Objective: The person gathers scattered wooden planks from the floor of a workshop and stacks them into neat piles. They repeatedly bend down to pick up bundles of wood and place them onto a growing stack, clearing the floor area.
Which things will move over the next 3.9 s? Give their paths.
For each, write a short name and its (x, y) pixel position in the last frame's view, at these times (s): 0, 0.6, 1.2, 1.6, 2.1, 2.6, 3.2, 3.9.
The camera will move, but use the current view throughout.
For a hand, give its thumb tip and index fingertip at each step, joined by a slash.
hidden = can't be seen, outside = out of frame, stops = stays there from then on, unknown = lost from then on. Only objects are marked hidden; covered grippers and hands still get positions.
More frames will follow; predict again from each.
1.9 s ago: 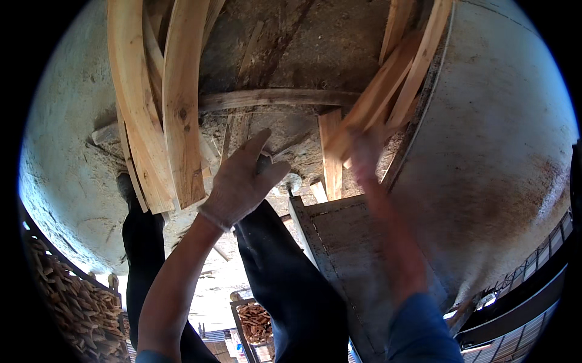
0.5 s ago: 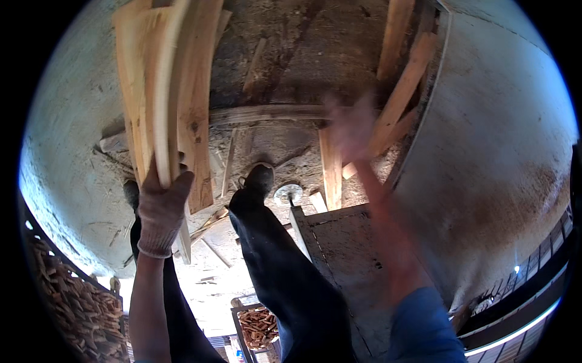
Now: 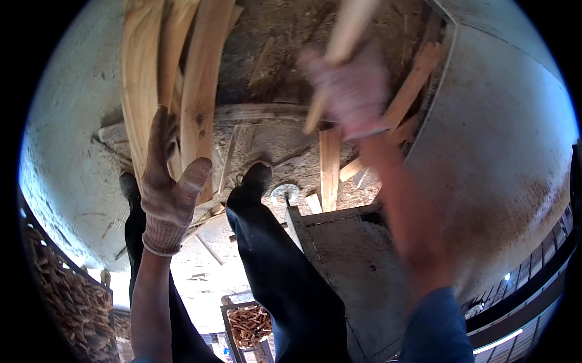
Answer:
bundle of wooden planks: (168, 91) (173, 117) (165, 120) (172, 126) (192, 115) (173, 126) (126, 215) hidden
short reddish plank: (329, 168) (329, 168) (329, 168) (324, 154) (296, 73) (275, 50) (264, 51) hidden
long wooden plank: (411, 86) (398, 104) (203, 119) (226, 105) hidden hidden hidden hidden
wide wooden plank: (341, 45) (165, 132) (147, 112) (165, 127) hidden hidden hidden hidden
left hand: (207, 164)/(163, 110) (156, 110)/(137, 90) (177, 145)/(142, 100) (137, 143)/(112, 120) (127, 70)/(144, 78) (123, 72)/(150, 72) (74, 230)/(103, 196) unknown
right hand: (304, 58)/(333, 59) (359, 130)/(377, 136) (265, 160)/(293, 146) (313, 159)/(337, 146) (292, 71)/(279, 66) (247, 53)/(238, 63) (204, 148)/(206, 131) unknown

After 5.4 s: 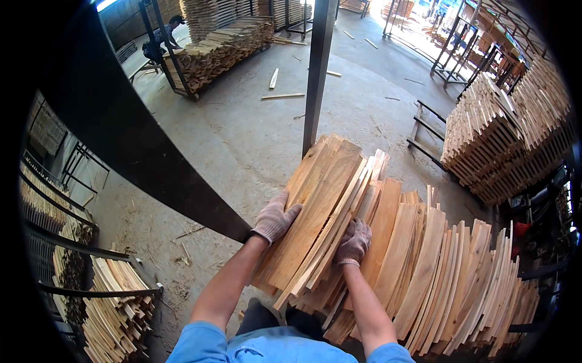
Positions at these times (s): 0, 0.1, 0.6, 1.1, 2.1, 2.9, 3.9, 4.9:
bundle of wooden planks: (318, 213) (317, 215) (322, 216) (323, 215) (321, 188) hidden hidden hidden
left hand: (300, 205)/(283, 190) (300, 208)/(284, 192) (322, 213)/(313, 189) (326, 217)/(314, 184) (326, 179)/(322, 157) (269, 292)/(273, 293) (238, 344)/(240, 340) outside
right hand: (351, 224)/(355, 220) (351, 224)/(354, 221) (361, 234)/(371, 234) (346, 248)/(366, 242) (257, 361)/(253, 358) outside/(215, 362) (148, 338)/(147, 332) (149, 355)/(150, 350)

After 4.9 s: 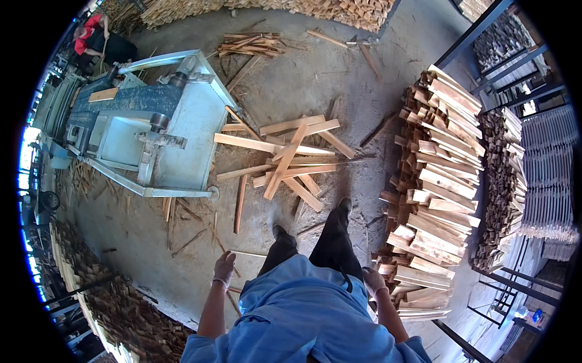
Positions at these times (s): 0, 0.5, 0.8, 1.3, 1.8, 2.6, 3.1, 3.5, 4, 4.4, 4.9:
long pale slat: (268, 146) (268, 146) (268, 146) (268, 146) (277, 156) (335, 180) (317, 187) (256, 222) (216, 259) (225, 242) (225, 242)
thin dark bark strip: (244, 123) (244, 123) (244, 123) (244, 123) (241, 132) (246, 161) (320, 209) (256, 214) (213, 254) (230, 246) (230, 246)
bunch of pale planks: hidden hidden hidden hidden hidden hidden (268, 203) (268, 203) (262, 204) (263, 210) (264, 214)
left hand: (233, 255)/(232, 253) (262, 270)/(253, 266) (274, 225)/(267, 222) (270, 158)/(271, 150) (249, 140)/(248, 139) (264, 160)/(262, 161) (325, 183)/(320, 189) (259, 211)/(257, 213) (218, 249)/(211, 253) (260, 220)/(254, 225) (272, 216)/(265, 218)
right hand: (360, 270)/(362, 267) (379, 226)/(382, 224) (361, 197)/(363, 195) (321, 150)/(323, 149) (317, 157)/(322, 161) (338, 200)/(339, 210) (322, 224)/(328, 229) (312, 228)/(317, 222) (283, 220)/(288, 213) (282, 215)/(284, 216) (309, 133)/(303, 124)

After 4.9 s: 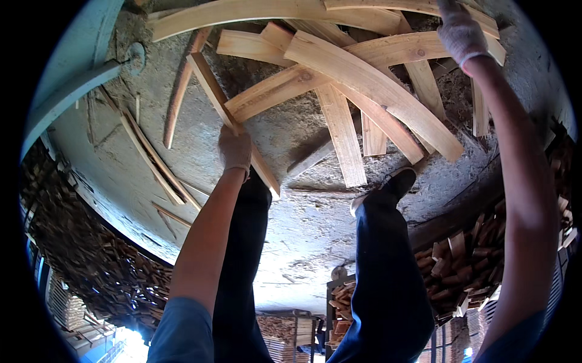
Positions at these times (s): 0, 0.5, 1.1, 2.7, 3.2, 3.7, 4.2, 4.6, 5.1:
bunch of pale planks: (234, 125) (238, 146) (320, 131) (307, 143) stops
rough-edged plank: hidden hidden hidden (371, 83) (306, 142) (139, 174) (148, 149) (148, 149) hidden
reddish bark-edged slat: (182, 88) (182, 88) (182, 88) (182, 88) (182, 88) (182, 88) (188, 67) (169, 127) (155, 161)
narrow pale slat: hidden hidden hidden hidden (253, 22) (252, 26) (237, 27) (162, 125) (148, 180)
left hand: (248, 134)/(233, 129) (246, 154)/(242, 146) (316, 133)/(311, 118) (337, 103)/(335, 102) (322, 147)/(319, 141) (139, 169)/(139, 168) (183, 97)/(171, 92) (158, 117)/(168, 120) (154, 189)/(134, 183)
right hand: (447, 20)/outside (407, 41)/(410, 21) (377, 98)/(383, 44) (357, 133)/(371, 109) (313, 227)/(346, 180) (310, 49)/(311, 29) (282, 37)/(294, 33) (201, 193)/(211, 193) (333, 20)/outside

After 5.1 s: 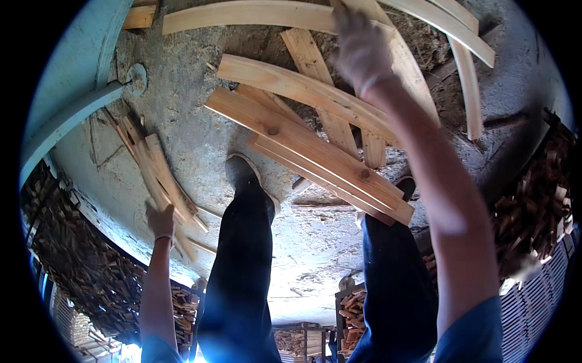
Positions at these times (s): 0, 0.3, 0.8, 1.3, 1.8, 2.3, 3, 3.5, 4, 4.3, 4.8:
bunch of pale planks: (314, 154) (315, 157) (315, 133) (313, 137) (319, 191) (376, 272) (386, 240) (416, 314) (410, 359) (407, 324) (401, 324)
reddish bark-edged slat: (166, 177) (180, 177) (180, 177) (180, 177) (180, 177) (180, 177) hidden hidden hidden hidden hidden
narrow pale slat: (159, 195) (173, 187) (173, 187) (173, 187) hidden hidden hidden hidden hidden hidden hidden
left hand: (165, 204)/(145, 198) (288, 158)/(292, 159) (293, 129)/(275, 125) (299, 141)/(309, 124) (277, 177)/(282, 157) (402, 271)/(377, 251) (415, 239)/(390, 232) (402, 350)/(381, 307) outside/(415, 357) (410, 358)/(425, 346) (363, 306)/(366, 272)
right hand: (335, 41)/(342, 10) (358, 74)/(363, 66) (363, 73)/(373, 72) (343, 125)/(340, 119) (340, 197)/(328, 187) (408, 302)/(396, 281) (411, 260)/(397, 244) outside/(396, 336) outside (403, 338)/(400, 343) (400, 331)/(403, 337)

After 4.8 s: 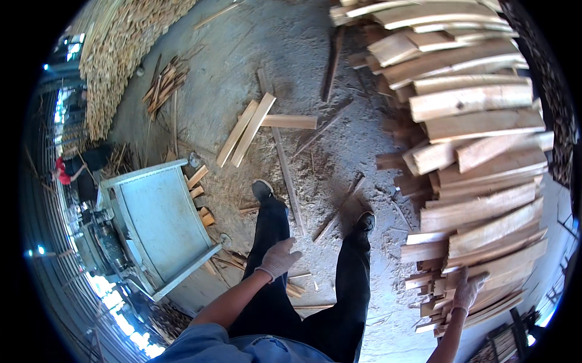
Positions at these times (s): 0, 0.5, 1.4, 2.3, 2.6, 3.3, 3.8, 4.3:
pair of pale planks: (246, 132) (246, 132) (263, 126) (487, 66) (480, 57) hidden hidden hidden
pale wooden plank: (282, 122) (282, 122) (276, 143) (490, 122) (483, 110) hidden hidden hidden
left hand: (300, 254)/(292, 239) (257, 201)/(253, 192) (250, 147)/(237, 122) (483, 88)/(471, 47) (296, 117)/(313, 74) (257, 189)/(262, 192) (227, 122)/(233, 133) (206, 83)/(217, 86)
right hand: (466, 268)/(490, 272) (305, 210)/(310, 175) (291, 152)/(294, 140) (402, 135)/(430, 156) (366, 185)/(393, 191) (328, 19)/(335, 24) outside outside

